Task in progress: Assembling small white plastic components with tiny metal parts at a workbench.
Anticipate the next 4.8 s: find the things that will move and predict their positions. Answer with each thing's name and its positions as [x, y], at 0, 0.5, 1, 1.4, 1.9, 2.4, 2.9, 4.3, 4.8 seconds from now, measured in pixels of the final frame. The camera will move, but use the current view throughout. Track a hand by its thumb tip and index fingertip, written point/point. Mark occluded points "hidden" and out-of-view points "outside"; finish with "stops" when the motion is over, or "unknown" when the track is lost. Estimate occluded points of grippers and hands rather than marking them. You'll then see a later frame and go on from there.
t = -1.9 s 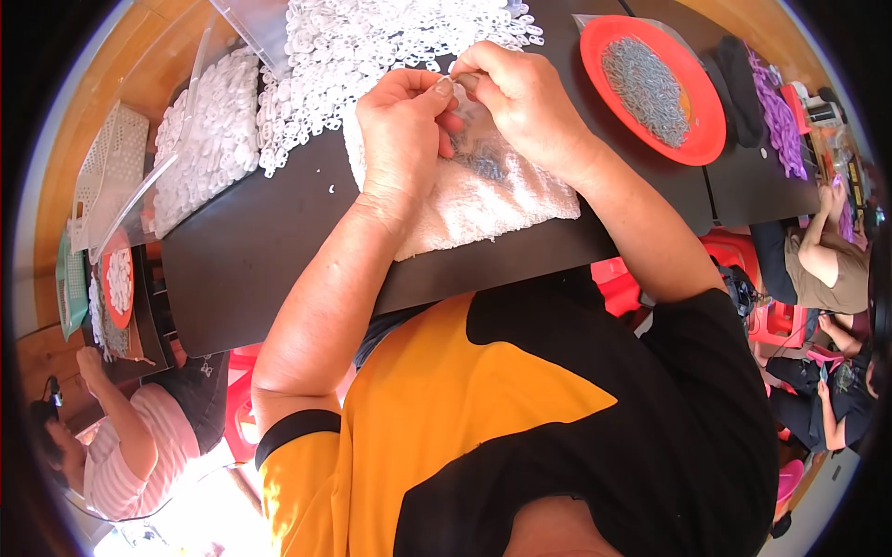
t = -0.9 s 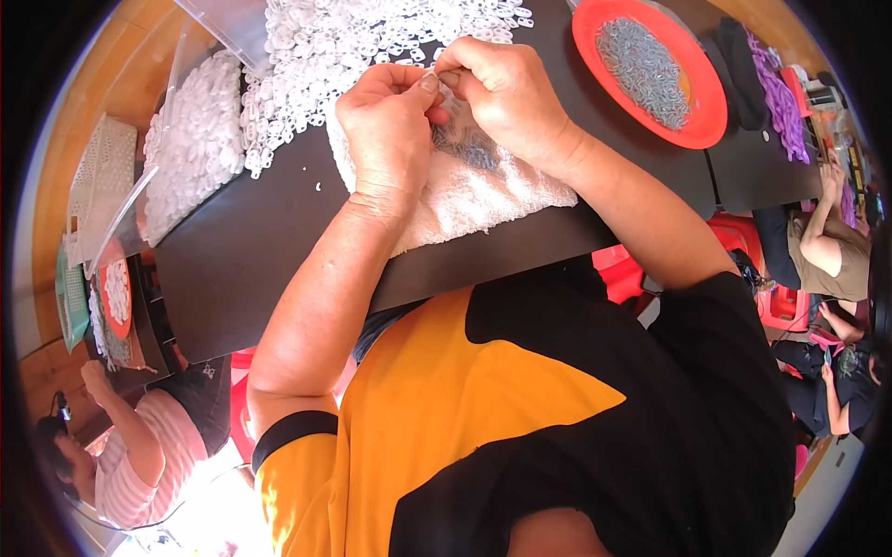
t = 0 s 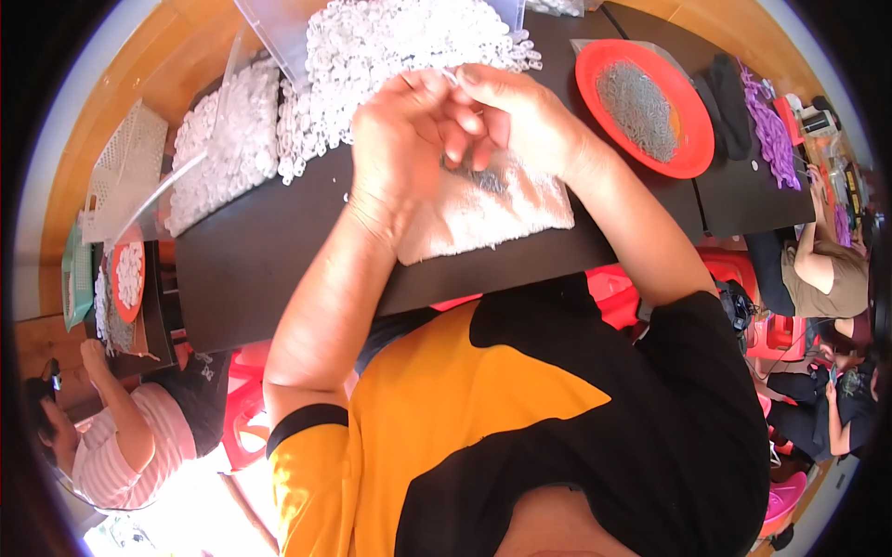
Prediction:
white plastic piece: [449, 75] [425, 94] [405, 111] [425, 103] [423, 102] [423, 107] [429, 103] [443, 119] [442, 127]
left hand: [424, 75]/[442, 83] [349, 59]/[368, 55] [373, 93]/[385, 93] [408, 106]/[413, 107] [411, 109]/[417, 109] [417, 112]/[420, 115] [422, 108]/[424, 111] [463, 132]/[443, 104] [465, 142]/[443, 114]
right hand: [463, 74]/[449, 107] [444, 125]/[447, 121] [435, 139]/[436, 132] [446, 86]/[442, 82] [444, 90]/[438, 82] [441, 94]/[433, 86] [443, 94]/[431, 87] [449, 106]/[457, 127] [448, 115]/[456, 139]

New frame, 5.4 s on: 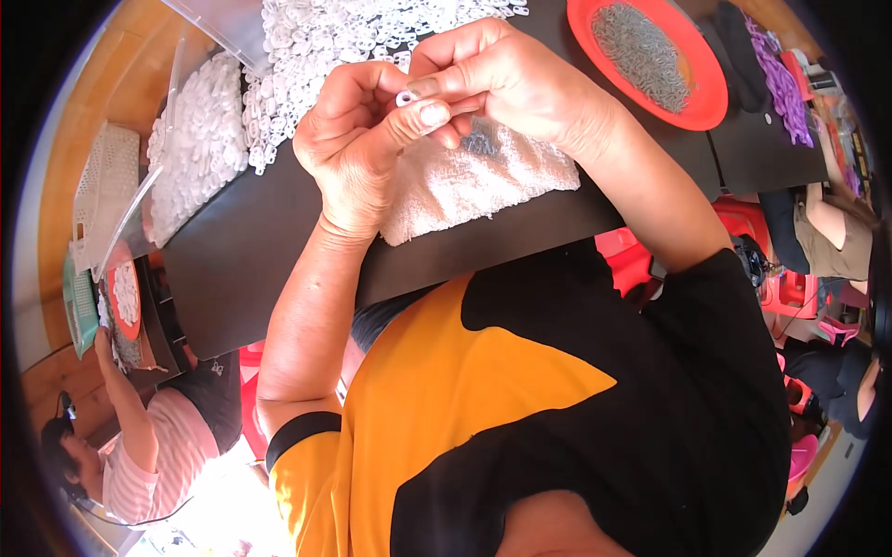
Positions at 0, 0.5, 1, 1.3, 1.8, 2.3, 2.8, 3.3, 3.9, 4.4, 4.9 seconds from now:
white plastic piece: [407, 99] [417, 72] [428, 79] [428, 87] hidden hidden hidden hidden hidden hidden hidden
left hand: [438, 103]/[410, 82] [429, 94]/[401, 70] [443, 97]/[418, 72] [445, 101]/[418, 78] [106, 105]/[94, 119] [361, 77]/[348, 61] [431, 74]/[439, 83] [387, 83]/[382, 94] [299, 130]/[288, 120] [300, 111]/[290, 107] [395, 62]/[409, 65]
right hand: [413, 77]/[420, 106] [423, 61]/[438, 86] [430, 61]/[441, 83] [425, 67]/[436, 85] [452, 55]/[455, 54] [471, 76]/[468, 73] [459, 71]/[458, 65] [446, 60]/[443, 58] [432, 74]/[433, 70] [433, 73]/[432, 68] [424, 54]/[420, 51]

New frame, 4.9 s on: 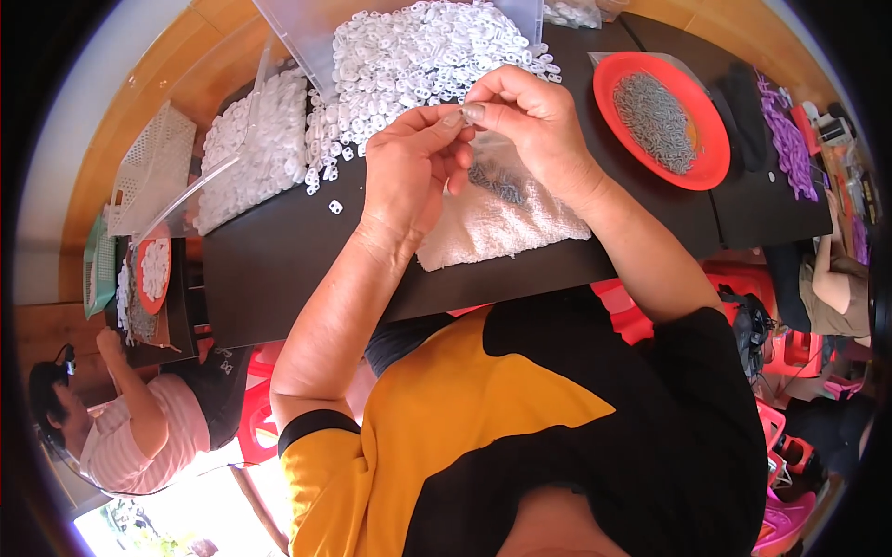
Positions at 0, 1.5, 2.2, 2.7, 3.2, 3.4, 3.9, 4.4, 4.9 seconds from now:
white plastic piece: [457, 111] [449, 125] [456, 123] [450, 132] [445, 125] [448, 122] [452, 129] [456, 119] [509, 145]
left hand: [449, 113]/[460, 118] [449, 128]/[450, 126] [458, 128]/[461, 131] [451, 134]/[452, 138] [442, 127]/[446, 131] [447, 127]/[450, 131] [452, 131]/[455, 135] [453, 123]/[456, 124] [505, 159]/[502, 153]
right hand: [474, 109]/[471, 107] [473, 124]/[466, 121] [491, 125]/[472, 114] [474, 138]/[464, 130] [478, 120]/[463, 112] [477, 119]/[465, 113] [472, 131]/[463, 130] [480, 90]/[473, 93] [441, 65]/[427, 58]

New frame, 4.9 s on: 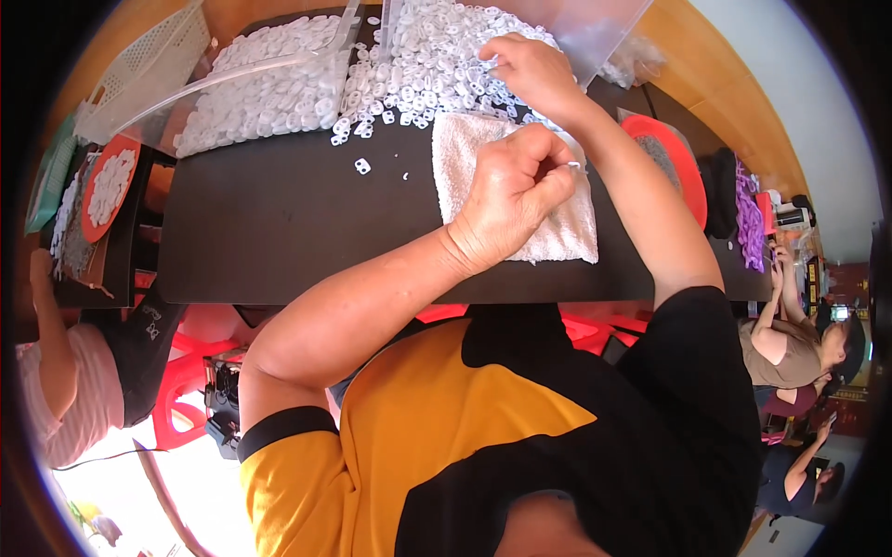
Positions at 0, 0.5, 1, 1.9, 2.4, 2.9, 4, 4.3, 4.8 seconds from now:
white plastic piece: [574, 164] [534, 140] [498, 121] [507, 118] [513, 116] [517, 115] [538, 131] [539, 137] [548, 147]
white plastic cover piece: hidden hidden hidden hidden [539, 105] [527, 110] [538, 130] [540, 136] [548, 146]
left hand: [567, 175]/[564, 169] [514, 126]/[514, 130] [496, 123]/[494, 126] [495, 116]/[496, 120] [507, 115]/[506, 119] [506, 114]/[505, 118] [552, 150]/[541, 119] [554, 155]/[538, 127] [565, 164]/[546, 135]
right hand: [498, 71]/[487, 60] [523, 70]/[517, 71] [479, 86]/[471, 80] [549, 134]/[551, 128] [543, 109]/[535, 105] [538, 112]/[529, 108] [562, 116]/[548, 101] [557, 127]/[548, 140] [558, 136]/[556, 163]

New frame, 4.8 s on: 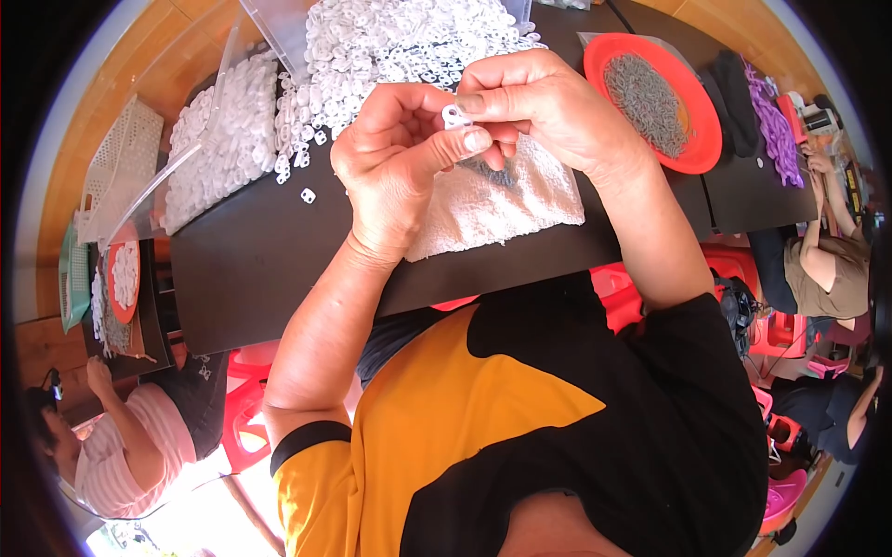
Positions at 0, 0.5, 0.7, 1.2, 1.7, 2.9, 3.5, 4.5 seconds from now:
white plastic piece: [456, 117] [443, 113] [433, 108] hidden hidden hidden hidden hidden
white plastic cover piece: [456, 116] [443, 113] [433, 108] hidden hidden hidden hidden hidden
left hand: [481, 129]/[451, 103] [468, 124]/[444, 104] [447, 112]/[426, 97] [209, 108]/[191, 94] [349, 197]/[339, 184] [341, 176]/[333, 169] [455, 121]/[452, 112] [405, 156]/[392, 155]
right hand: [460, 101]/[476, 129] [453, 98]/[465, 130] [461, 80]/[460, 101] [486, 105]/[478, 103] [480, 107]/[481, 106] [484, 107]/[472, 101] [477, 102]/[450, 87] [456, 93]/[454, 89]

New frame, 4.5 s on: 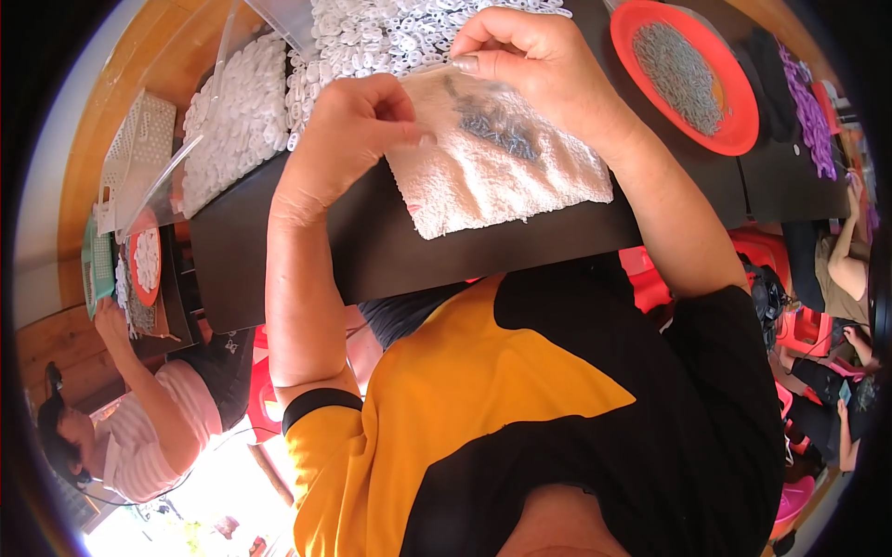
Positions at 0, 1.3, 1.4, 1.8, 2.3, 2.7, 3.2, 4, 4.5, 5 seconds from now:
white plastic piece: hidden [458, 76] [450, 70] [436, 62] [433, 68] [431, 73] [435, 75] [444, 87] [443, 79] [440, 82]
left hand: [420, 129]/[406, 128] [462, 93]/[444, 74] [457, 85]/[446, 77] [431, 68]/[436, 70] unknown
right hand: [468, 62]/[466, 58] [460, 57]/[455, 51] [460, 56]/[456, 49] [458, 58]/[451, 53] [466, 62]/[457, 54] [458, 73]/[446, 66] [468, 70]/[449, 62] [466, 92]/[453, 87] [487, 36]/[480, 30] [460, 3]/outside

